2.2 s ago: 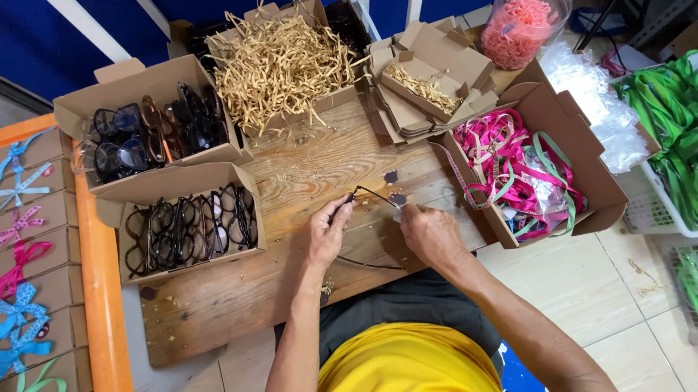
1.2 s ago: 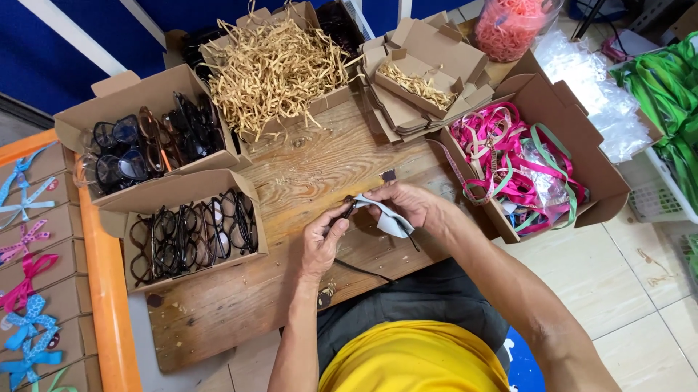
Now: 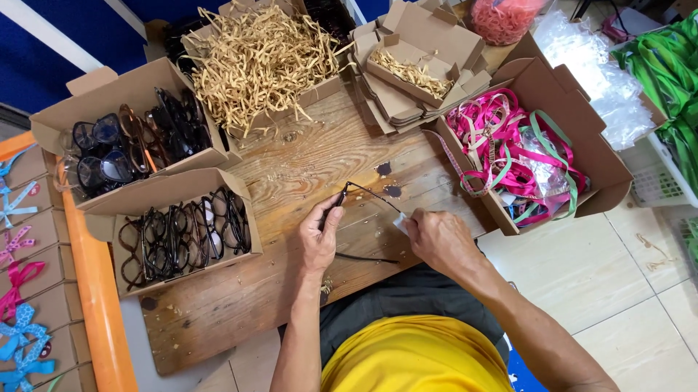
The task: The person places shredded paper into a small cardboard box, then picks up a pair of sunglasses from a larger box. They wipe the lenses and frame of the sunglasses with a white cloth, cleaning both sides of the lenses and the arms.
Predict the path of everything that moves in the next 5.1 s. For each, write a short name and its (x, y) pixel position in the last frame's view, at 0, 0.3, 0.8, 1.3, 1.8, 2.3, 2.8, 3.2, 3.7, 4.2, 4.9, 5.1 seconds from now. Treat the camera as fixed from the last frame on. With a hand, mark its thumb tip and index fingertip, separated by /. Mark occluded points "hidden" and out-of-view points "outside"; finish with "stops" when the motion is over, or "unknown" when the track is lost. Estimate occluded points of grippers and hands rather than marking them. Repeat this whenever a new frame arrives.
black sunglasses: (340, 212) (330, 208) (329, 207) (320, 208) (319, 207) (304, 208) (339, 217) (333, 222) (322, 209) (315, 209) (334, 222) (335, 221)
white cleaning cloth: (402, 223) (401, 216) (351, 234) (341, 227) (334, 230) (364, 228) (356, 278) (348, 282) (352, 260) (415, 278) (349, 203) (341, 196)
left hand: (338, 208)/(339, 192) (330, 200)/(330, 186) (325, 198)/(325, 187) (311, 195)/(315, 187) (312, 194)/(314, 187) (298, 194)/(302, 186) (337, 214)/(342, 195) (325, 223)/(333, 204) (318, 204)/(325, 189) (302, 196)/(312, 189) (341, 217)/(341, 197) (343, 226)/(340, 197)
right hand: (407, 222)/(417, 229) (410, 217)/(407, 218) (351, 252)/(351, 254) (334, 250)/(337, 255) (332, 249)/(333, 250) (363, 246)/(365, 250) (341, 257)/(353, 267) (316, 260)/(331, 268) (363, 255)/(378, 254) (417, 270)/(421, 269) (338, 240)/(337, 200) (334, 238)/(335, 195)

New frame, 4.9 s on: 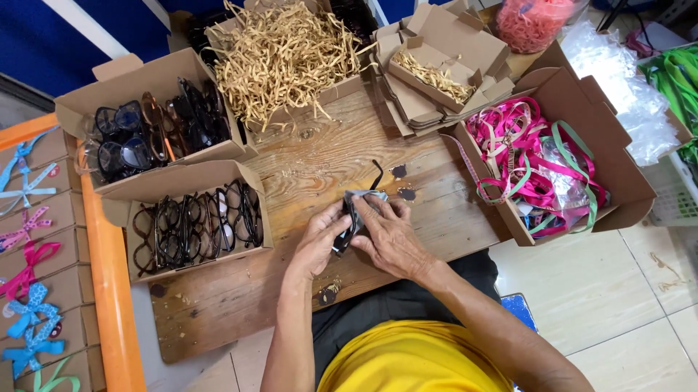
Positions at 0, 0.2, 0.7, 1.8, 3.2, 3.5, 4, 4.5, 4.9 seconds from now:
white cleaning cloth: (365, 203) (357, 195) (358, 209) (360, 196) (353, 198) (348, 199) (350, 211) (351, 219) (354, 207)
left hand: (356, 216)/(356, 196) (357, 225)/(355, 196) (358, 228)/(352, 194) (357, 225)/(349, 194) (357, 223)/(360, 203) (365, 228)/(365, 208) (352, 233)/(333, 211) (354, 235)/(345, 200) (357, 226)/(347, 199)
right hand: (352, 239)/(354, 198) (348, 237)/(352, 193) (362, 227)/(361, 197) (355, 232)/(358, 193) (348, 250)/(360, 199) (354, 235)/(351, 193) (360, 226)/(355, 207) (367, 224)/(355, 215) (361, 222)/(356, 195)

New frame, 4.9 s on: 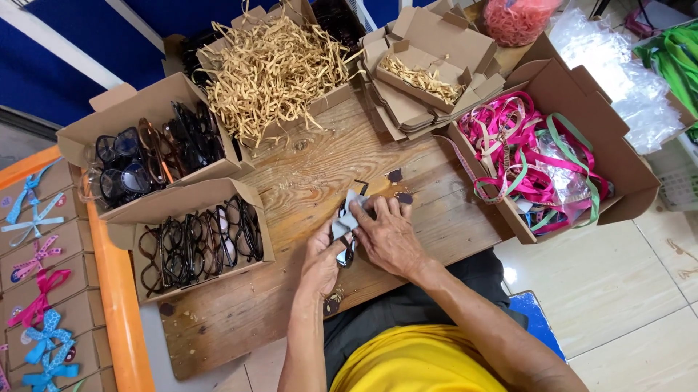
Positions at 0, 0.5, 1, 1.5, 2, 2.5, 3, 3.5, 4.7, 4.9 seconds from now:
white cleaning cloth: (348, 216) (352, 216) (351, 221) (343, 218) (345, 214) (347, 208) (333, 218) (345, 217) (337, 230) (343, 227)
left hand: (354, 235)/(343, 208) (352, 230)/(343, 207) (354, 232)/(344, 210) (355, 229)/(350, 207) (355, 228)/(352, 206) (350, 228)/(343, 206) (346, 238)/(351, 220) (323, 230)/(332, 208) (311, 212)/(339, 207) (327, 214)/(341, 206)
right hand: (356, 230)/(350, 203) (353, 239)/(354, 208) (353, 237)/(357, 209) (348, 210)/(348, 208) (358, 206)/(354, 205) (361, 204)/(357, 205) (345, 227)/(339, 217) (358, 233)/(340, 223) (348, 237)/(342, 232) (351, 234)/(349, 232)

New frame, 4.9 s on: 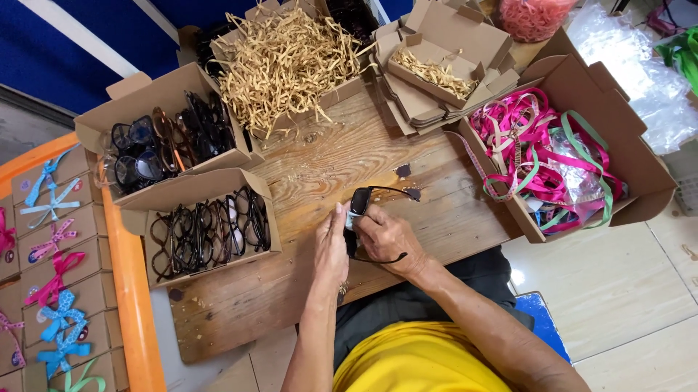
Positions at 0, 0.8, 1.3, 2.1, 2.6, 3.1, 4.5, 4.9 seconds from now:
black sunglasses: (356, 222) (350, 218) (346, 222) stops
white cleaning cloth: (351, 220) (344, 234) (344, 231) (339, 231) (342, 236) (337, 237) (340, 236) (352, 247)
left hand: (336, 206)/(350, 200) (347, 201)/(348, 193) (355, 206)/(350, 188) (343, 220)/(340, 193) (346, 223)/(342, 182) (339, 221)/(335, 190) stops
right hand: (358, 228)/(356, 225) (353, 239)/(351, 235) (352, 235)/(353, 232) (347, 233)/(356, 209) (359, 234)/(352, 236) (347, 236)/(348, 236) (357, 235)/(342, 237) (373, 253)/(355, 254)

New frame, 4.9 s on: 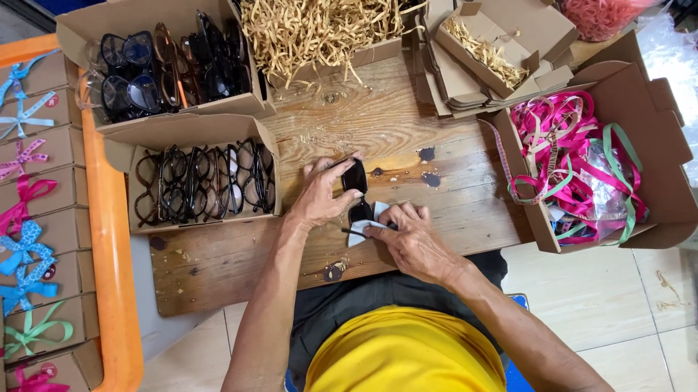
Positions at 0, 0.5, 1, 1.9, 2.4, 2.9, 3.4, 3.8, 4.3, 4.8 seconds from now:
white cleaning cloth: (366, 226) (362, 227) (353, 205) (348, 209) (349, 206) (370, 195) (371, 205) (367, 205) (373, 208) (375, 205)
left hand: (355, 197)/(353, 163) (357, 197)/(354, 163) (354, 193)/(352, 163) (356, 194)/(353, 166) (354, 192)/(355, 164) (358, 194)/(354, 162) (362, 193)/(357, 151) (362, 192)/(355, 150) stops
right hand: (387, 237)/(368, 235) (383, 226)/(363, 230) (362, 211)/(364, 211) (357, 213)/(359, 211) (362, 205)/(369, 209) (368, 213)/(370, 192) (381, 216)/(376, 208) (374, 200)/(374, 195) (375, 196)/(377, 195) (384, 209)/(389, 198)

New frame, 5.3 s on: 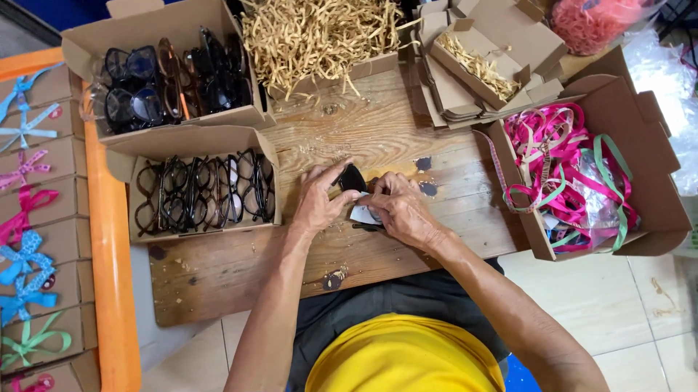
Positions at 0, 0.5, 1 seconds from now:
right hand: (369, 206)/(369, 207) (365, 217)/(354, 221) (353, 223)/(368, 180)

